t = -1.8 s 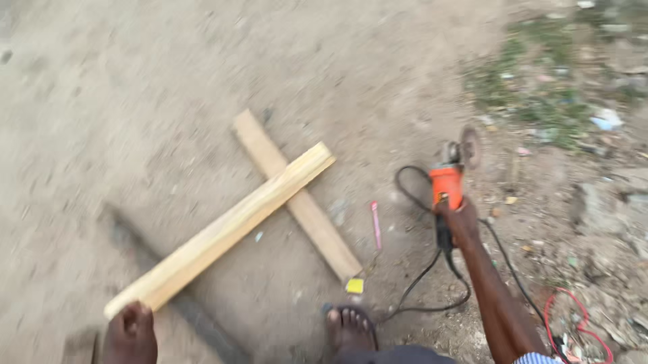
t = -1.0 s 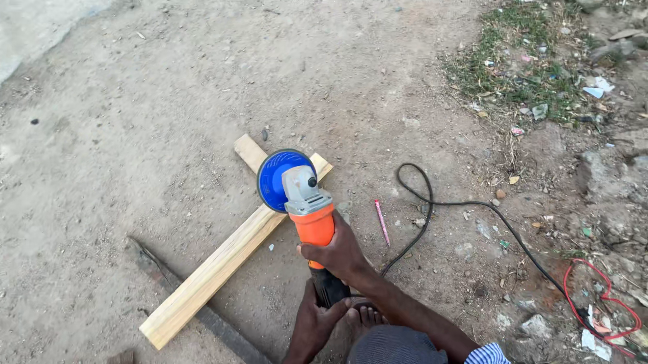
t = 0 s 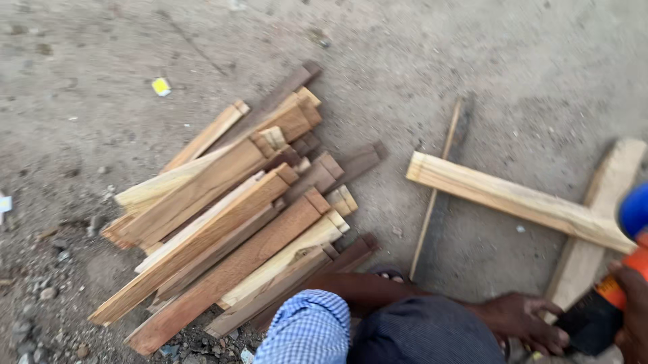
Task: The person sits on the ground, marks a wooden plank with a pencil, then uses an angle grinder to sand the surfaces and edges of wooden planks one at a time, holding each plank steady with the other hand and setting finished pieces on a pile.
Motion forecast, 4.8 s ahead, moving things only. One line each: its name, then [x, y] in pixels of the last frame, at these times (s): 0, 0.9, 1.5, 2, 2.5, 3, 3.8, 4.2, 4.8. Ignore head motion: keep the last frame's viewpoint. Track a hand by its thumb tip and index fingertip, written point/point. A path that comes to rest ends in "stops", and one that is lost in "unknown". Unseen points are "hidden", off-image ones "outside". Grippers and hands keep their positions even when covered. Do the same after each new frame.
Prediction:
orange angle grinder with blue disc: [628, 275] [466, 220] [475, 238] [569, 273] [453, 225] [509, 257] [576, 268] [478, 226] [569, 259]
pale yellow wooden plank: [524, 204] [532, 211] [524, 220] [527, 217] [532, 210] [522, 211] [523, 212] [521, 210] [516, 210]
left hand: [557, 329]/[561, 327] [407, 175]/[407, 173] [388, 180]/[389, 178] [394, 177]/[394, 177] [405, 172]/[405, 172] [408, 176]/[396, 169] stops
right hand: [606, 256]/[635, 247] [449, 236]/[464, 218] [460, 252]/[478, 234] [545, 279]/[560, 271] [438, 243]/[454, 222] [491, 269]/[508, 257] [550, 274]/[565, 265] [465, 241]/[478, 223] [547, 267]/[558, 259]

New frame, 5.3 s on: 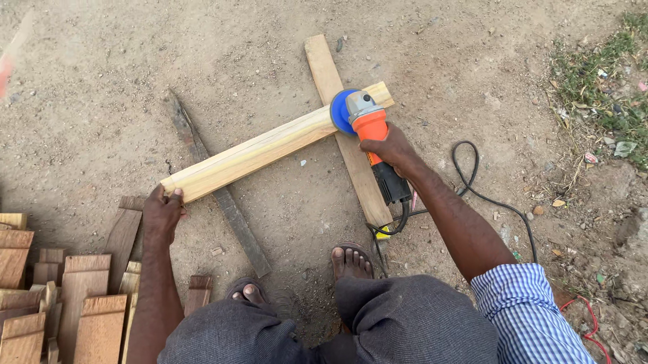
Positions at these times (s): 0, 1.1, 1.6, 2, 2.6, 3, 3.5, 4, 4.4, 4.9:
orange angle grinder with blue disc: [372, 130] [312, 175] [394, 132] [337, 164] [408, 137] [359, 154] [356, 140] [413, 125] [507, 115] [624, 30]
pale yellow wooden plank: [278, 143] [272, 140] [271, 141] [274, 142] [274, 143] [276, 141] [278, 141] [277, 141] [287, 126] [287, 126]
left hand: [182, 188]/[180, 186] [185, 182]/[179, 178] [184, 183]/[179, 179] [183, 185]/[179, 180] [183, 187]/[180, 184] [183, 186]/[180, 182] [182, 190]/[178, 187] [183, 191]/[178, 186] [191, 303]/[187, 286] [219, 289]/[227, 279]
right hand: [362, 147]/[369, 132] [306, 196]/[317, 165] [383, 147]/[389, 134] [331, 182]/[341, 161] [396, 150]/[404, 139] [352, 173]/[359, 156] [346, 159]/[354, 142] [402, 137]/[408, 126] [486, 120]/[493, 108] [588, 38]/[620, 5]

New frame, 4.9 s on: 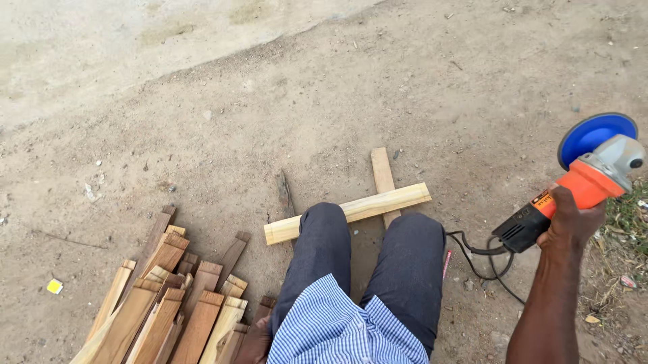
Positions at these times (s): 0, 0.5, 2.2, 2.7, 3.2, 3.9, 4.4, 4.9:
orange angle grinder with blue disc: [582, 187] [624, 254] hidden hidden hidden [638, 317] [619, 299] [446, 250]
smartphone in blue case: hidden hidden [228, 304] [230, 297] [272, 334] hidden hidden hidden
left hand: [277, 320]/[283, 314] [273, 336]/[284, 329] [192, 305]/[249, 289] [193, 299]/[251, 281] [279, 351]/[275, 339] [294, 323]/[286, 297] [265, 332]/[270, 311] [269, 240]/[268, 239]
right hand: [555, 188]/[580, 171] [602, 252]/[618, 240] unknown

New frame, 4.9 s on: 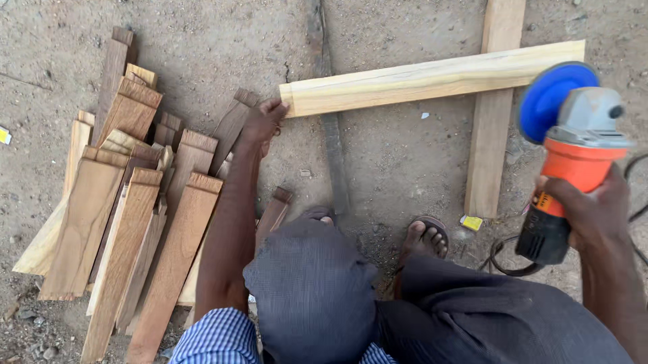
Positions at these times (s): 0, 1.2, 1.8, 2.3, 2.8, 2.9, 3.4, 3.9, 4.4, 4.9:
orange angle grinder with blue disc: [575, 172] [372, 158] [420, 158] [438, 154] [380, 158] [390, 158] [434, 157] [491, 154] [547, 139] [624, 132]
pale yellow wooden plank: [433, 80] [437, 95] [439, 98] [443, 98] [444, 97] [444, 97] [444, 101] [440, 104] [431, 106] [429, 104]
left hand: [289, 102]/[289, 100] [308, 123]/[307, 113] [298, 126]/[296, 117] [296, 125]/[294, 118] [299, 125]/[297, 118] [298, 125]/[296, 119] [289, 128]/[289, 119] [283, 130]/[283, 121] [277, 131]/[273, 122] [275, 132]/[272, 123]
right hand: [553, 188]/[569, 165] [364, 187]/[377, 149] [407, 188]/[424, 154] [420, 181]/[439, 145] [372, 188]/[386, 152] [380, 187]/[395, 152] [422, 187]/[441, 152] [472, 177]/[492, 151] [522, 161]/[540, 142] [596, 145]/[612, 132]

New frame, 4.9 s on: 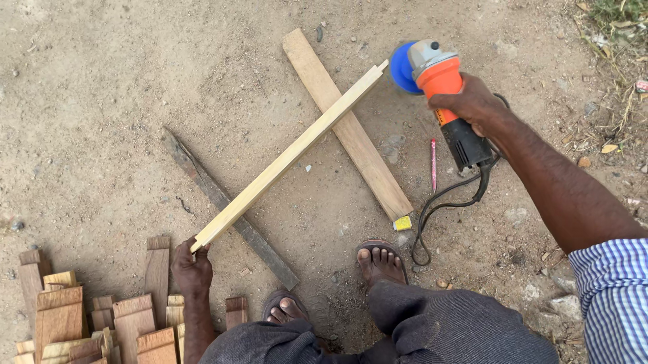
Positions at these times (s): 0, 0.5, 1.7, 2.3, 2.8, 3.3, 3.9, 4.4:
orange angle grinder with blue disc: [441, 86] [348, 170] [378, 139] [385, 131] [449, 76] [483, 116] [307, 204] [281, 212]
pale yellow wooden plank: [292, 155] [296, 138] [290, 145] [288, 153] [285, 157] [299, 144] [301, 139] [303, 139]
left hand: [207, 242]/[200, 237] [213, 226]/[206, 222] [211, 229]/[205, 225] [211, 233]/[205, 231] [209, 237]/[203, 234] [201, 228]/[213, 229] [211, 220]/[216, 212] [216, 219]/[221, 211]
right hand: [431, 106]/[437, 89] [347, 194]/[349, 159] [371, 161]/[376, 136] [379, 156]/[385, 130] [437, 96]/[444, 79] [468, 132]/[471, 115] [308, 229]/[307, 194] [282, 239]/[279, 203]

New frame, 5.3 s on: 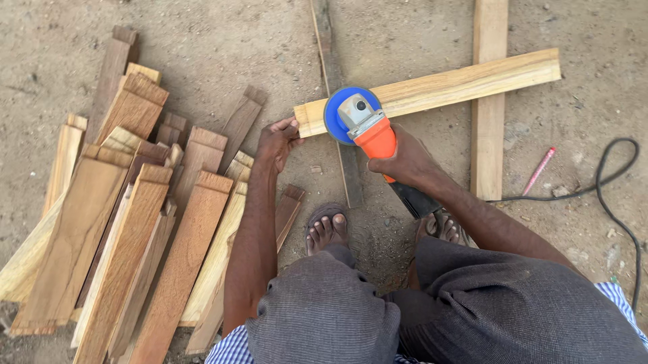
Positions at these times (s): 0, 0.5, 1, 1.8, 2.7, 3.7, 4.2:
orange angle grinder with blue disc: [378, 142] [414, 142] [481, 134] [420, 151] [411, 149] [467, 143] [535, 133]
pale yellow wooden plank: [428, 92] [379, 109] [422, 94] [422, 88] [422, 88] [406, 97] [400, 101]
left hand: [296, 122]/[302, 119] [280, 123]/[286, 120] [288, 124]/[293, 122] [295, 118]/[298, 116] [294, 119]/[296, 117] [280, 125]/[284, 124] [296, 123]/[285, 122]
right hand: [371, 166]/[379, 134] [404, 166]/[418, 143] [460, 150]/[470, 132] [410, 172]/[421, 147] [403, 171]/[414, 144] [455, 162]/[468, 142] [518, 148]/[529, 133]

